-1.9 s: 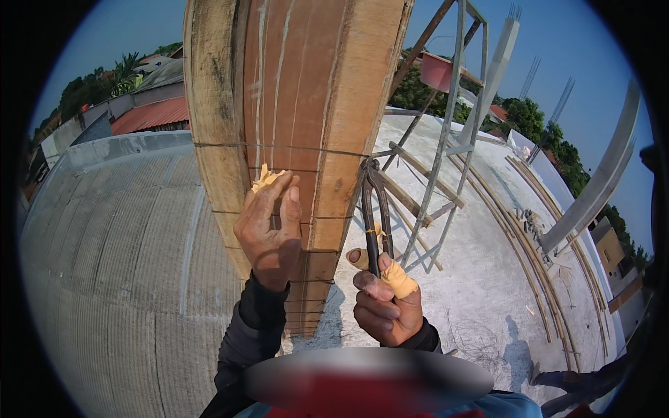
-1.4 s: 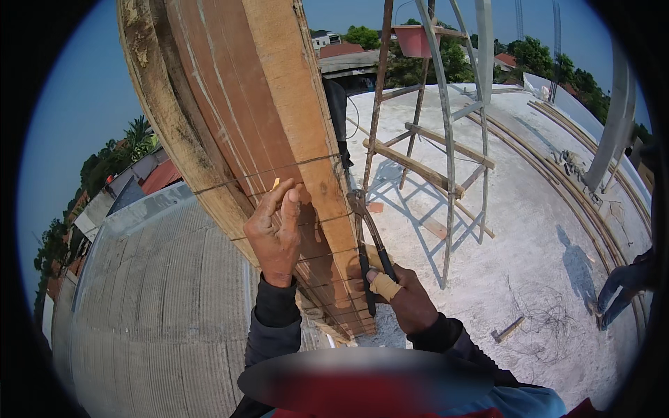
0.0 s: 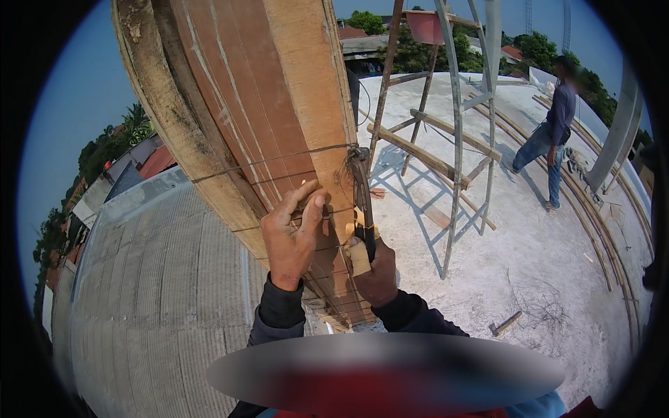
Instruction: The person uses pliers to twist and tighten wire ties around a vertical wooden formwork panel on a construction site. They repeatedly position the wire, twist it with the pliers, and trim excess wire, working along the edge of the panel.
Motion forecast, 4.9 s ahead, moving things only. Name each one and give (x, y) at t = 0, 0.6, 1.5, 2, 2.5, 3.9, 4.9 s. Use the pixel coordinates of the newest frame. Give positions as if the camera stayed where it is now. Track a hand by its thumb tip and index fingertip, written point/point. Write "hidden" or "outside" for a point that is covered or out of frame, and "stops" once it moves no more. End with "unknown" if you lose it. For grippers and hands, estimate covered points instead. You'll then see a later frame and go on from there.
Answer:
black-handled pincer pliers: (363, 201) (351, 213) (400, 238) (394, 233) (348, 221) (415, 284) (444, 280)
left hand: (321, 196)/(313, 181) (291, 175)/(291, 161) (341, 176)/(337, 173) (312, 162)/(298, 145) (299, 169)/(284, 143) (248, 188)/(245, 152) (242, 167)/(248, 154)
right hand: (350, 239)/(349, 238) (347, 255)/(326, 260) (399, 276)/(392, 284) (400, 270)/(397, 257) (354, 258)/(360, 234) (416, 312)/(418, 298) (438, 306)/(439, 294)

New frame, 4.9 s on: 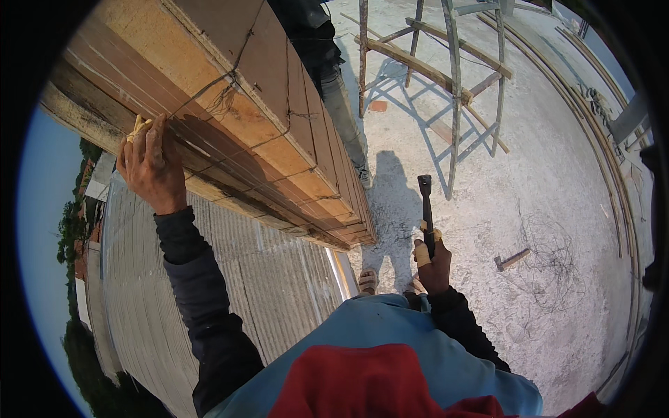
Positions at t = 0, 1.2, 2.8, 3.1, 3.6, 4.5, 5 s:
black-handled pincer pliers: (428, 212) (487, 300) (548, 316) (555, 314) (568, 320) (556, 295) hidden
left hand: (163, 126)/(162, 113) (422, 256)/(430, 245) unknown
right hand: (418, 242)/(422, 228) (471, 305)/(470, 301) (540, 325)/(540, 327) (550, 328)/(550, 326) (564, 334)/(565, 330) (578, 305)/(577, 306) (565, 308)/(565, 310)

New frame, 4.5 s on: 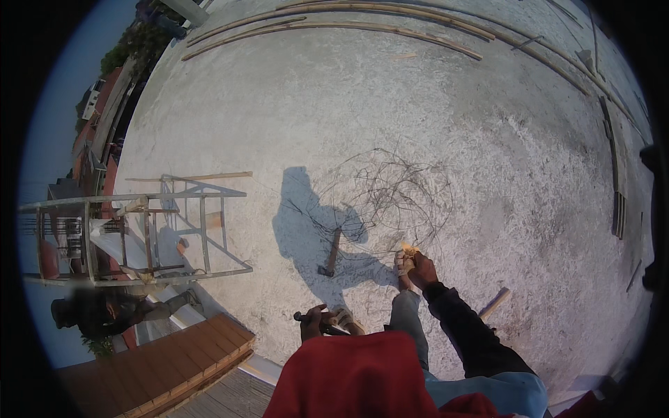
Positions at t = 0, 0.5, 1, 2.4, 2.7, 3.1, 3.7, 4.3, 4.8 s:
black-handled pincer pliers: (319, 324) hidden hidden (309, 378) (309, 371) (311, 374) (308, 376) (306, 379) (241, 409)
length of thin tie wire: hidden (449, 193) (439, 194) (364, 285) (375, 273) (385, 285) (316, 257) (199, 374) (203, 394)
left hand: (315, 312)/(321, 308) (337, 342)/(333, 343) (339, 351)/(336, 352) (315, 378)/(317, 375) (313, 372)/(315, 368) (316, 373)/(317, 370) (328, 371)/(328, 368) (308, 376)/(309, 372) (233, 405)/(232, 394)
right hand: (406, 262)/(410, 259) (449, 215)/(456, 211) (439, 205)/(439, 205) (374, 301)/(372, 289) (378, 270)/(373, 271) (382, 277)/(379, 274) (321, 277)/(333, 266) (193, 391)/(202, 358) (205, 403)/(211, 393)

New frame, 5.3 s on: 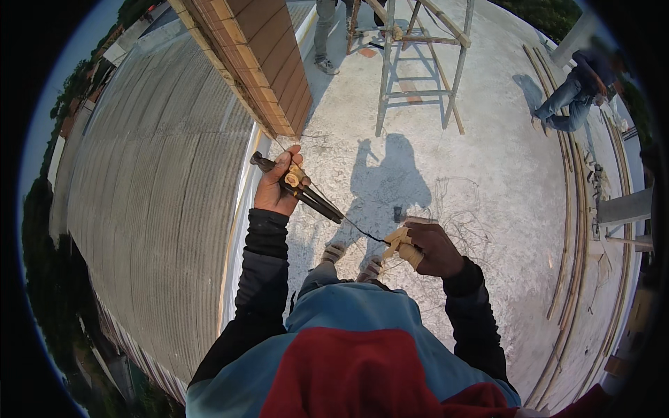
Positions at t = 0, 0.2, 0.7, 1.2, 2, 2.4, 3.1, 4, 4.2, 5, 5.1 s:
black-handled pincer pliers: (295, 187) (259, 214) (248, 223) (287, 203) (204, 128) (244, 120) (248, 132) (276, 101) (275, 114) stops
length of thin tie wire: (355, 226) (331, 221) (257, 206) (270, 136) (220, 107) (255, 93) (244, 107) (218, 91) (213, 98) (239, 116) (238, 117)
left hand: (281, 157)/(295, 149) (245, 188)/(248, 178) (248, 200)/(253, 192) (296, 198)/(302, 191) (205, 101)/(217, 96) (248, 92)/(253, 92) (240, 102)/(242, 104) (209, 100)/(213, 92) (209, 101)/(215, 98) (222, 118)/(226, 114) (222, 118)/(226, 115)
right hand: (401, 247)/(400, 242) (404, 236)/(400, 231) (369, 183)/(366, 175) (236, 86)/(237, 93) (229, 93)/(227, 96) (262, 99)/(264, 89) (258, 158)/(257, 144) (284, 122)/(285, 122) (286, 132)/(282, 124) (306, 125)/(295, 108) (306, 126)/(292, 107)

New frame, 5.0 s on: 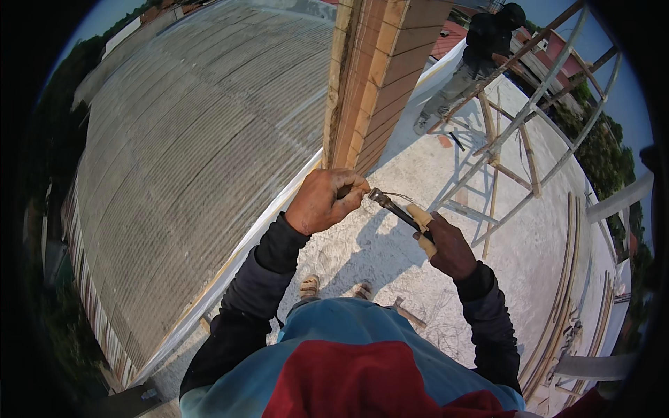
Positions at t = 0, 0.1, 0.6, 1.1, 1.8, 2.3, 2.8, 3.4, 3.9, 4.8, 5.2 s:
black-handled pincer pliers: (400, 213) (399, 214) (402, 223) (402, 219) (414, 217) (429, 214) (437, 208) (421, 194) (419, 214) (354, 253) (357, 249)
length of thin tie wire: (368, 192) (367, 193) (372, 189) (381, 194) (389, 183) (411, 184) (423, 187) (396, 161) (321, 175) hidden hidden
left hand: (361, 192)/(363, 187) (361, 193)/(363, 188) (375, 190)/(366, 191) (383, 194)/(373, 195) (391, 187)/(385, 194) (412, 186)/(404, 192) (424, 184)/(414, 187) (398, 160)/(390, 165) (331, 141)/(331, 146) (241, 236)/(241, 242) (246, 244)/(246, 251)
right hand: (418, 240)/(418, 219) (417, 241)/(416, 216) (409, 249)/(416, 233) (417, 249)/(419, 237) (428, 240)/(425, 233) (440, 239)/(437, 231) (448, 231)/(444, 227) (435, 214)/(427, 208) (414, 223)/(410, 228) (359, 259)/(358, 257) (371, 236)/(371, 232)

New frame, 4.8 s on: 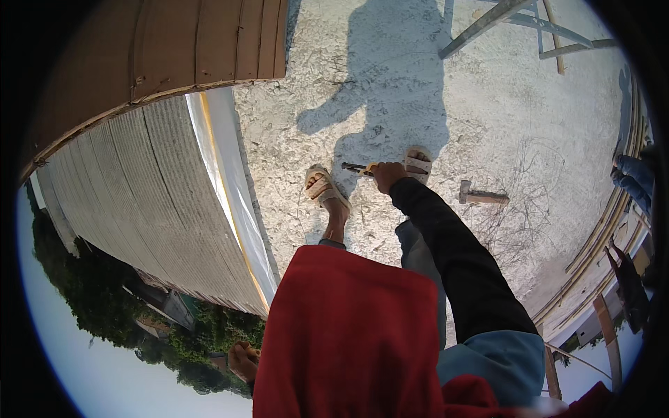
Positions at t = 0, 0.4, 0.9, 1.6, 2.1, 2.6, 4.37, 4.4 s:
black-handled pincer pliers: (366, 169) (368, 156) stops
left hand: (236, 345)/(243, 344) (246, 337)/(253, 335) (245, 337)/(252, 332) outside unknown
right hand: (379, 176)/(377, 169) (376, 110)/(371, 104) (397, 122)/(392, 114) unknown

